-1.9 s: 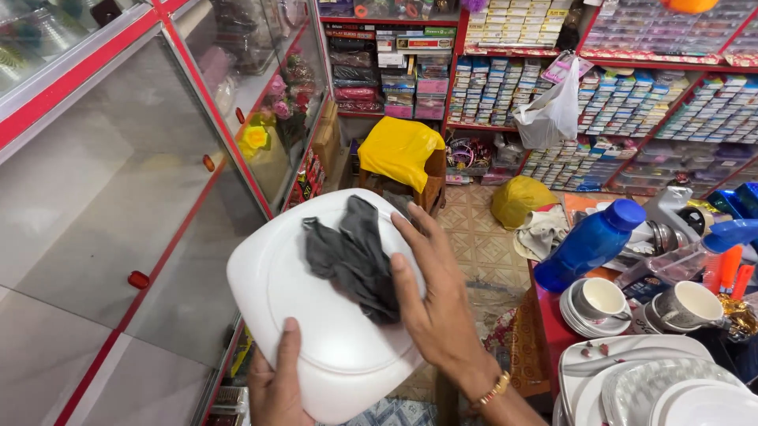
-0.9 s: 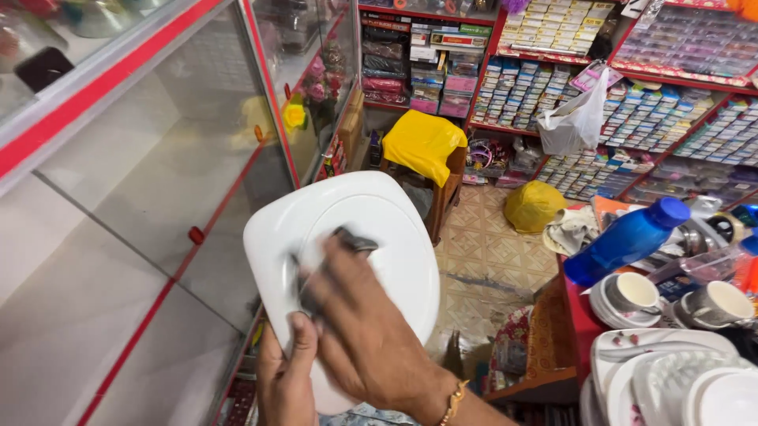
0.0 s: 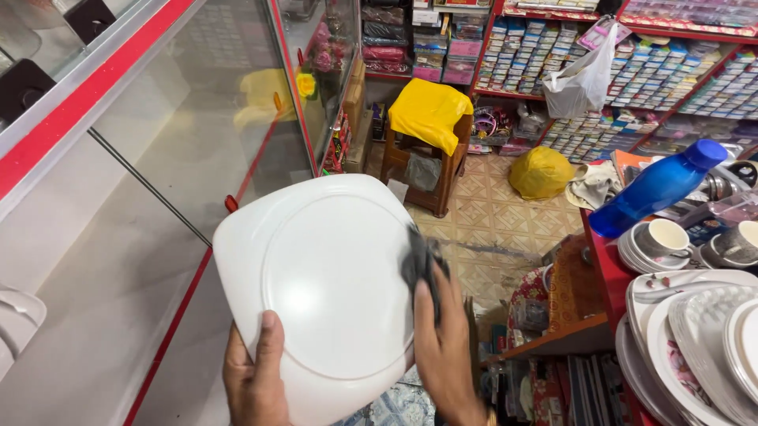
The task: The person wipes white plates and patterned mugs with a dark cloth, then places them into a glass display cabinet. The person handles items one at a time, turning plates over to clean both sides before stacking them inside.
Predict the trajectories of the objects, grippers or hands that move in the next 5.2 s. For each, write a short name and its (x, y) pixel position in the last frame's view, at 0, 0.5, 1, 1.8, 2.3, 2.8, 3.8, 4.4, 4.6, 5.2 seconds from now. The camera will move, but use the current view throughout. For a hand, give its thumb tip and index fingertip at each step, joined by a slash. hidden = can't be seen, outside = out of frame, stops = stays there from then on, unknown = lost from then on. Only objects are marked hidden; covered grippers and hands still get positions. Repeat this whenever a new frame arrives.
white square plate with red rose pattern: (326, 296) (357, 303) (378, 356) (407, 276) (428, 271) (451, 215) (344, 255) (420, 298) (405, 286) (414, 281)
dark grey cloth: (420, 267) (365, 185) (331, 243) (421, 166) (437, 165) (376, 264) (356, 251) (479, 190) (535, 153) (420, 178)
left hand: (274, 315)/(280, 294) (325, 323)/(324, 276) (361, 344)/(357, 290) (402, 305)/(402, 271) (421, 325)/(416, 275) (430, 296)/(414, 249) (313, 252)/(308, 234) (332, 261)/(325, 247) (337, 269)/(348, 275) (318, 283)/(337, 303)
right hand: (427, 276)/(430, 258) (377, 235)/(378, 199) (334, 258)/(360, 266) (431, 170)/(428, 182) (454, 146)/(452, 178) (399, 253)/(392, 233) (389, 354)/(365, 273) (471, 220)/(466, 202) (531, 155)/(530, 152) (416, 224)/(410, 180)

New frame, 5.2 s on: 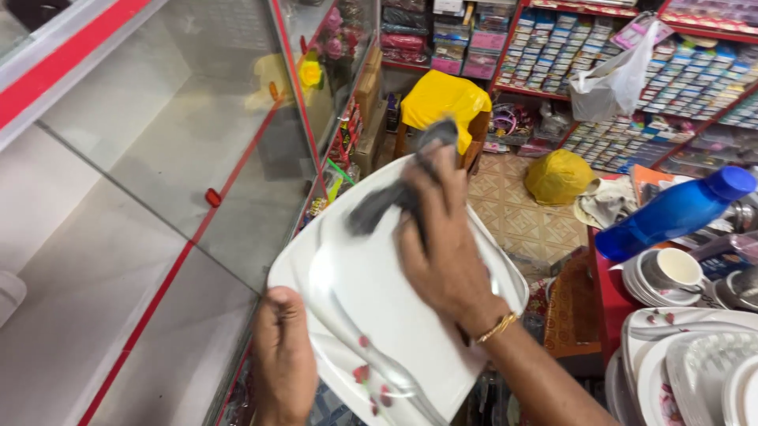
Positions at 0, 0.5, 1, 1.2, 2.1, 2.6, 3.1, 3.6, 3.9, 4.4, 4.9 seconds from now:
white square plate with red rose pattern: (391, 296) (365, 270) (397, 326) (371, 347) (260, 404) (156, 357) (135, 399) hidden hidden hidden hidden
dark grey cloth: (400, 189) (455, 248) (377, 191) (283, 233) (269, 304) (183, 353) (150, 369) (160, 364) (165, 362) (175, 358) (169, 366)
left hand: (285, 291)/(308, 311) (251, 275)/(294, 270) (285, 300)/(310, 283) (261, 323)/(275, 299) outside (105, 414)/(103, 413) (86, 416)/(76, 418) (137, 390)/(116, 386) (145, 389)/(116, 386) (201, 403)/(157, 400) (232, 400)/(246, 382)
right hand: (393, 238)/(388, 191) (421, 309)/(414, 253) (354, 277)/(336, 224) (305, 287)/(269, 249) (265, 319)/(265, 303) (229, 348)/(178, 345) (185, 353)/(147, 349) (151, 362)/(139, 358) (151, 362)/(147, 361) (206, 350)/(187, 342) (188, 376)/(204, 377)

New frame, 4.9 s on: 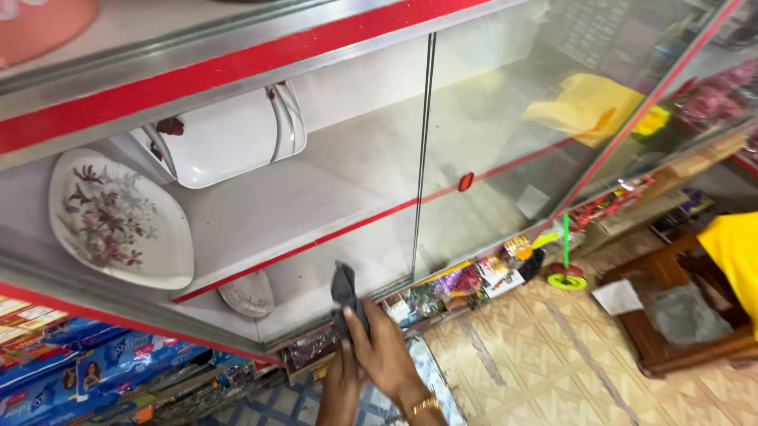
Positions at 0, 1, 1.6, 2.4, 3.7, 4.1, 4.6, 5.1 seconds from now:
dark grey cloth: (345, 296) outside outside hidden hidden outside outside outside
left hand: (348, 347)/(364, 342) outside outside unknown
right hand: (350, 317)/(355, 325) outside unknown

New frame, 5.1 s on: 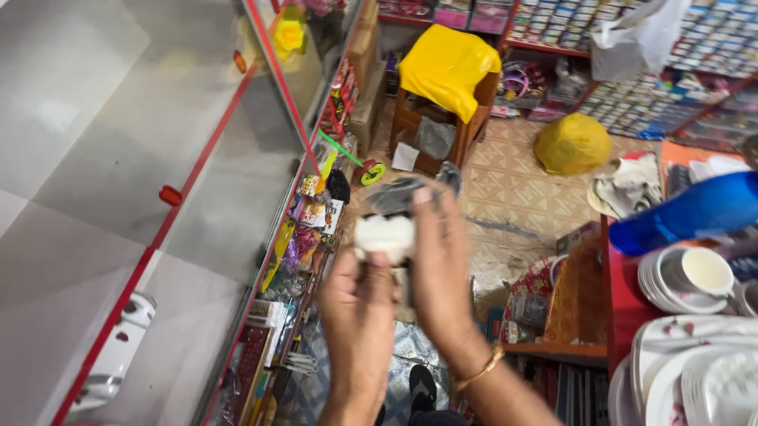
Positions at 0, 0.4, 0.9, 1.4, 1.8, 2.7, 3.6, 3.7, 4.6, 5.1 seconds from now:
dark grey cloth: (405, 195) (336, 209) (201, 338) (8, 351) (96, 375) (86, 377) (143, 302) (149, 314) outside (80, 424)
black-and-white patterned mug: (384, 238) (331, 245) (236, 312) (59, 419) outside (136, 425) (158, 399) (148, 412) outside (76, 425)
left hand: (385, 250)/(398, 244) (331, 271)/(329, 260) (244, 330)/(250, 320) outside/(103, 422) outside (188, 392)/(111, 354) (113, 417)/(129, 354) (129, 417)/(125, 367) (136, 416)/outside outside
right hand: (417, 200)/(406, 192) (364, 204)/(336, 218) (224, 332)/(182, 302) outside (98, 378)/(82, 368) (112, 402)/(64, 361) (177, 301)/(135, 276) (179, 313)/(140, 297) outside outside

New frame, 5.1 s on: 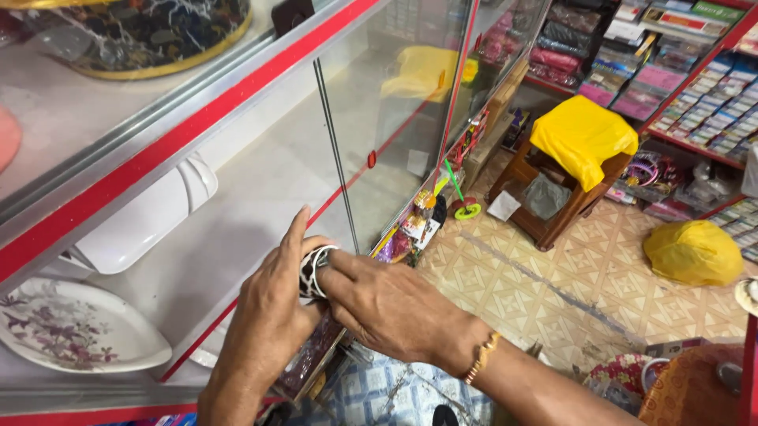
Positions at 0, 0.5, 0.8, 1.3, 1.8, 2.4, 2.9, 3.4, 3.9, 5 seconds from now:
dark grey cloth: (327, 270) (340, 277) (334, 236) (296, 241) (290, 226) (283, 206) (284, 202) (317, 247) (508, 310) outside
black-and-white patterned mug: (315, 272) (301, 270) (266, 246) (262, 215) (276, 175) (260, 187) (270, 192) stops
left hand: (315, 298)/(302, 208) (298, 276)/(301, 232) (276, 250)/(250, 231) (278, 232)/(231, 195) (279, 213)/(234, 197) (275, 210)/(247, 182) (274, 206)/(232, 180) (287, 234)/(270, 222) (475, 297)/(474, 304) outside
right hand: (332, 302)/(328, 284) (312, 271)/(305, 268) (318, 246)/(330, 241) (303, 267)/(291, 207) (297, 239)/(293, 184) (280, 216)/(261, 171) (285, 216)/(283, 164) (321, 237)/(332, 224) (497, 321)/(522, 283) outside

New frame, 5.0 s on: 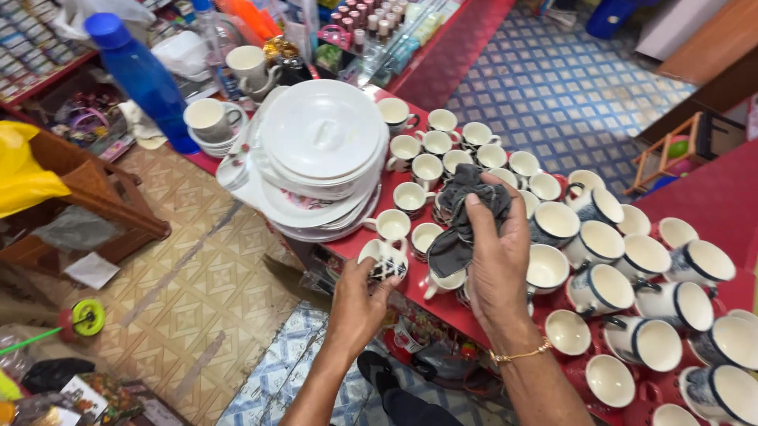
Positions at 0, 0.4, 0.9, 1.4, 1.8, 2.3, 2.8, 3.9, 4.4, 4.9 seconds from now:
dark grey cloth: (468, 213) (337, 264) outside outside outside outside outside outside outside outside
black-and-white patterned mug: (383, 262) (273, 308) outside outside outside outside outside outside outside outside
left hand: (395, 281)/(379, 266) (308, 307)/(306, 300) (123, 419)/(100, 388) outside outside outside outside outside outside outside
right hand: (473, 201)/(480, 178) (332, 253)/(336, 227) outside outside outside outside outside outside outside outside

